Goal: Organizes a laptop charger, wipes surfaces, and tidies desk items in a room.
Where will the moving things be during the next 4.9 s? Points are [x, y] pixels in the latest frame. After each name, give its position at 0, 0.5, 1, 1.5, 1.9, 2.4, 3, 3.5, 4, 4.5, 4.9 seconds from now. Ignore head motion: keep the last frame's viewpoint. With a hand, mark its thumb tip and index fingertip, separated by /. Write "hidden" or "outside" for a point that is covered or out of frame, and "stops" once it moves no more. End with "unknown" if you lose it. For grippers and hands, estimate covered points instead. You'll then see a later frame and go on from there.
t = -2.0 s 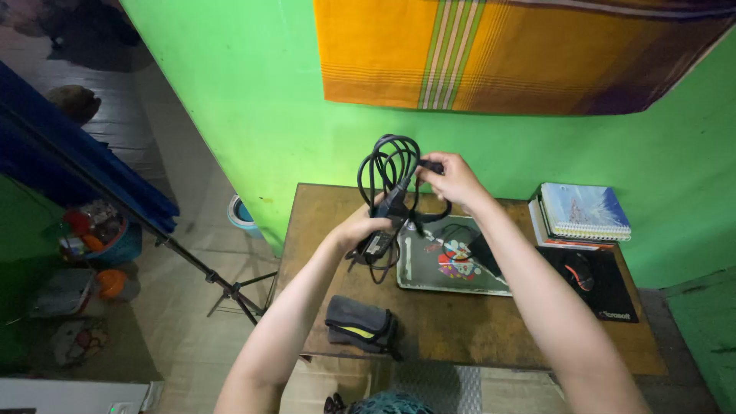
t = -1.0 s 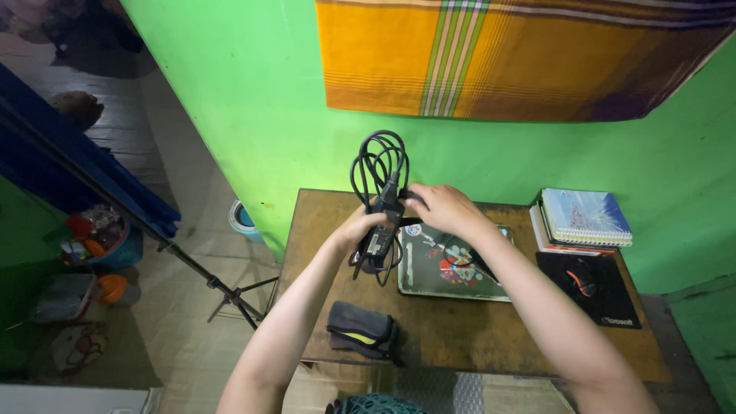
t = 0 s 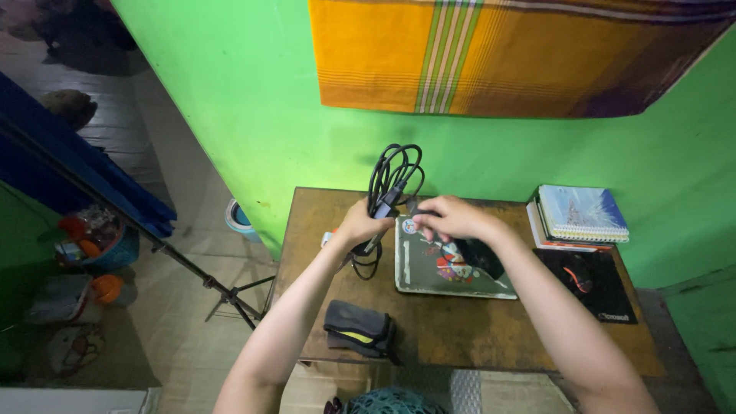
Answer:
black laptop charger with coiled cable: [381, 215] [383, 227] [387, 226] [387, 219] [384, 240] [405, 252] [390, 227] [388, 219] [396, 232] [396, 249] [383, 230]
left hand: [392, 221]/[380, 213] [391, 218]/[393, 209] [395, 232]/[399, 210] [396, 231]/[388, 214] [390, 260]/[384, 245] [398, 279]/[404, 256] [396, 238]/[395, 227] [394, 235]/[391, 203] [404, 247]/[393, 228] [401, 268]/[393, 241] [398, 225]/[395, 223]
right hand: [415, 221]/[416, 231] [404, 194]/[408, 193] [410, 217]/[406, 220] [415, 225]/[422, 235] [398, 237]/[393, 241] [427, 221]/[411, 223] [419, 222]/[417, 213] [412, 224]/[413, 233] [407, 209]/[398, 225] [407, 238]/[398, 239] [454, 190]/[440, 189]

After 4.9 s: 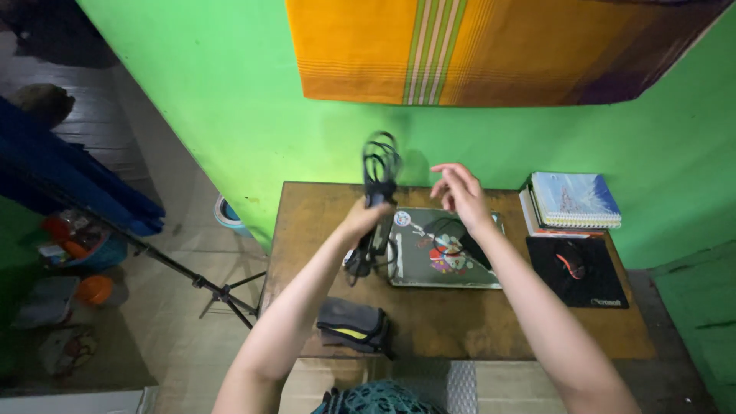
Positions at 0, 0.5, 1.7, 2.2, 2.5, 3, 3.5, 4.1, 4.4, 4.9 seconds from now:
black laptop charger with coiled cable: [375, 213] [403, 202] [405, 198] [402, 186] [410, 173] [412, 168] [411, 169] [402, 180] stops
folded gray and yellow cloth: [352, 325] [352, 325] [352, 325] [352, 325] [352, 325] [352, 325] [352, 325] [352, 325] [366, 301] [343, 285]
left hand: [391, 208]/[387, 206] [402, 170]/[408, 180] [415, 201]/[392, 182] [402, 194]/[404, 170] [410, 171]/[416, 151] [409, 169]/[412, 154] [406, 169]/[411, 155] [356, 171]/[353, 161] [330, 195]/[329, 185] [287, 263]/[279, 250]
right hand: [447, 170]/[433, 170] [452, 237]/[424, 250] [416, 267]/[418, 239] [367, 240]/[389, 214] [380, 211]/[385, 198] [369, 207]/[385, 192] [364, 207]/[381, 192] [385, 203]/[393, 189] [362, 269]/[361, 243] [349, 294]/[329, 268]

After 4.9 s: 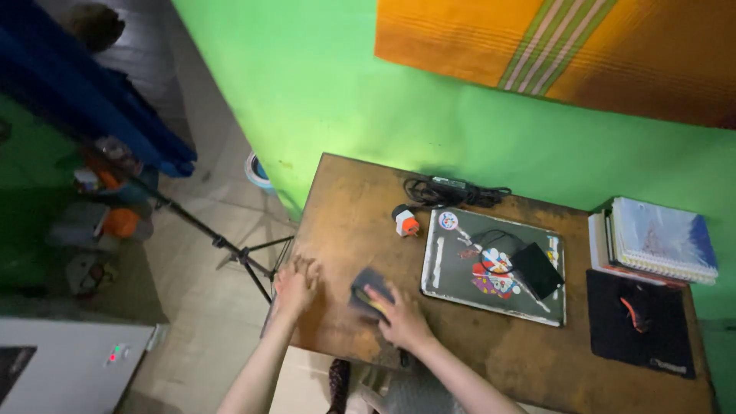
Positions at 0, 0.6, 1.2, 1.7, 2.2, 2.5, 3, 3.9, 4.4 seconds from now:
folded gray and yellow cloth: [374, 297] [362, 276] [348, 182] [329, 238] [343, 323] [366, 345] [513, 347] [571, 379] [661, 386]
left hand: [318, 275]/[312, 259] [301, 279]/[291, 262] [285, 266]/[279, 253] [287, 265]/[287, 257] [281, 275]/[288, 274] [330, 315]/[330, 311] [444, 370]/[451, 341] [527, 386]/[542, 361] [531, 385]/[536, 356]
right hand: [381, 327]/[364, 294] [343, 289]/[340, 262] [324, 186]/[324, 162] [316, 244]/[312, 219] [338, 347]/[331, 323] [374, 383]/[361, 359] [519, 379]/[525, 350] outside/[597, 389] outside/[689, 390]

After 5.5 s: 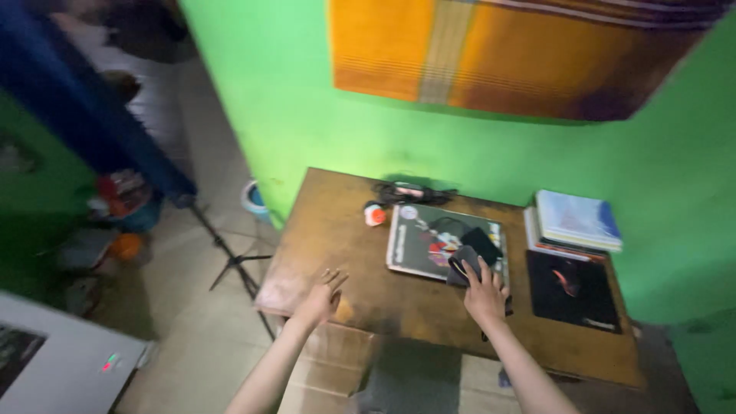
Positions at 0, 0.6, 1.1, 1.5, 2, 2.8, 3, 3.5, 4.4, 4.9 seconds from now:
folded gray and yellow cloth: [468, 268] [268, 298] [92, 377] outside outside outside outside outside hidden hidden
light blue cup of pens and brushes: hidden outside outside outside outside outside outside outside [276, 275] [322, 260]
left hand: [337, 294]/[346, 274] [123, 410]/[128, 384] outside outside outside outside outside outside [241, 312]/[227, 263] [282, 283]/[280, 237]
right hand: [471, 289]/[465, 260] [285, 318]/[264, 292] [126, 381]/[95, 369] outside outside outside outside outside [222, 303]/[260, 266] [276, 274]/[316, 242]

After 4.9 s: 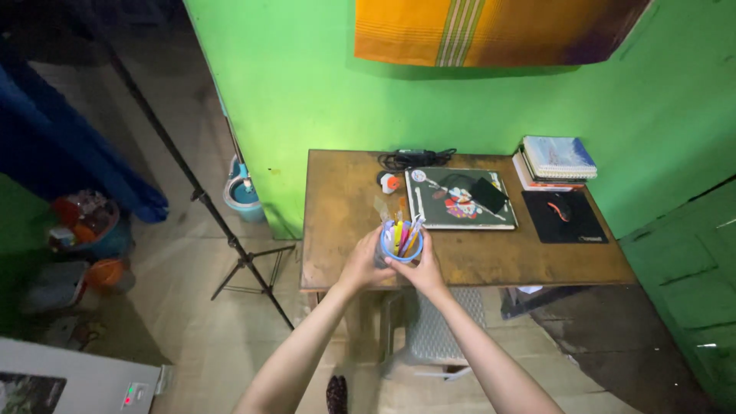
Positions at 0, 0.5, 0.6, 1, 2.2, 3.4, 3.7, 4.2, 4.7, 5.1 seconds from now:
light blue cup of pens and brushes: [400, 244] [368, 177] [359, 162] [339, 147] stops
left hand: [396, 268]/[384, 224] [362, 185]/[350, 157] [353, 169]/[340, 141] [334, 146]/[322, 123] [321, 143]/[307, 120] [329, 161]/[319, 139] [322, 179]/[312, 153] [333, 244]/[319, 219] [267, 270]/[239, 260] [114, 366]/[46, 361]
right hand: [388, 261]/[417, 224] [354, 178]/[380, 154] [344, 161]/[370, 141] [332, 147]/[353, 128] [350, 141]/[358, 123] [347, 150]/[354, 123] [358, 169]/[371, 144] [359, 226]/[367, 196] [299, 251]/[292, 244] [148, 318]/[134, 313]

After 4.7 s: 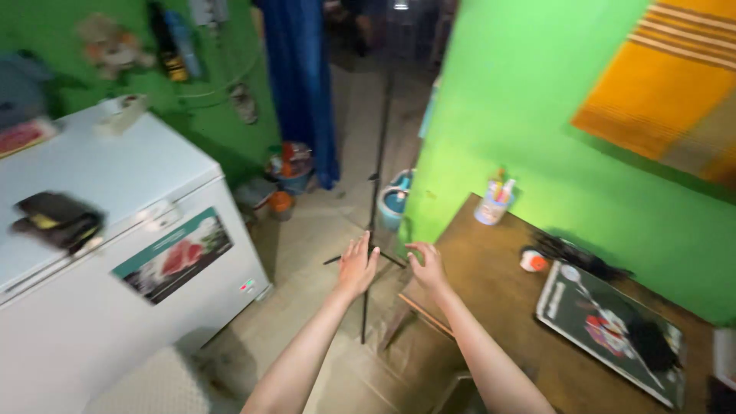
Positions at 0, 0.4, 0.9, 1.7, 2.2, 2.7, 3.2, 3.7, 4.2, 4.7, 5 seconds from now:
folded gray and yellow cloth: [60, 222] [60, 222] [60, 222] [85, 188] [104, 145] [128, 128] stops
black tripod light stand: [376, 178] [376, 178] hidden hidden hidden hidden [393, 171] [394, 159] [359, 133] [318, 110] [301, 100]
left hand: [378, 250]/[365, 231] [262, 243]/[240, 216] [122, 244]/[89, 219] [85, 222]/[59, 218] [128, 199]/[122, 184] [195, 134]/[189, 119] [311, 140]/[316, 137] [328, 138]/[332, 135] [276, 136]/[279, 130] [222, 125]/[224, 119] [195, 123]/[197, 118]
right hand: [410, 254]/[408, 245] [294, 228]/[290, 220] [162, 225]/[154, 219] [100, 197]/[87, 175] [136, 182]/[113, 161] [222, 146]/[223, 136] [338, 177]/[348, 185] [377, 155]/[378, 149] [342, 126]/[349, 122] [298, 102]/[307, 100] [279, 94]/[289, 93]

